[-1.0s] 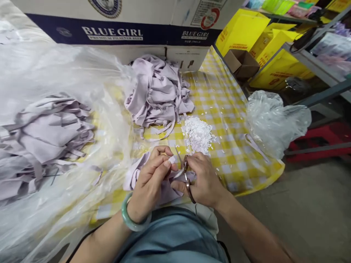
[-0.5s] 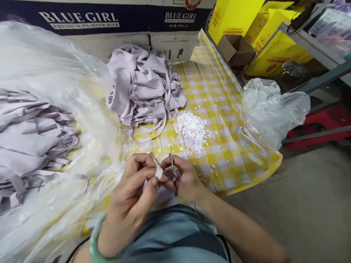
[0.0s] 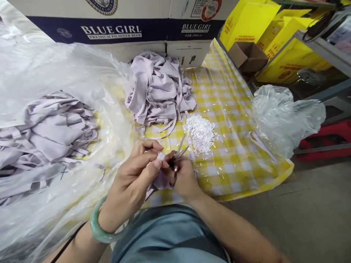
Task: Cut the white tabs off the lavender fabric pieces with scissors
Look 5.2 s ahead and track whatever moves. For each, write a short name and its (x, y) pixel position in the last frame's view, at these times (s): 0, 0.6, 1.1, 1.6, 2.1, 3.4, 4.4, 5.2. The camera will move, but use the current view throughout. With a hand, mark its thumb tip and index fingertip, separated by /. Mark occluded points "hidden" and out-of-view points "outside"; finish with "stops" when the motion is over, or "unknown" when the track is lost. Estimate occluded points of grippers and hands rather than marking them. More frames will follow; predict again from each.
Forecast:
metal scissors: (177, 156) (185, 153) (177, 168) (187, 169) (189, 169) (196, 169) (262, 179) (154, 169)
lavender fabric piece with straps: (160, 178) (162, 174) (161, 183) (149, 167) (153, 165) (159, 178) (153, 183) (126, 178)
left hand: (161, 160)/(168, 170) (155, 165)/(161, 173) (163, 151)/(168, 165) (178, 154)/(181, 170) (182, 156)/(186, 171) (141, 169)/(143, 170) (127, 179)/(139, 177) (57, 178)/(73, 170)
right hand: (158, 166)/(164, 164) (169, 161)/(171, 157) (162, 175)/(168, 170) (171, 181)/(191, 175) (175, 178)/(194, 176) (179, 171)/(184, 165) (220, 175)/(226, 176) (136, 177)/(144, 172)

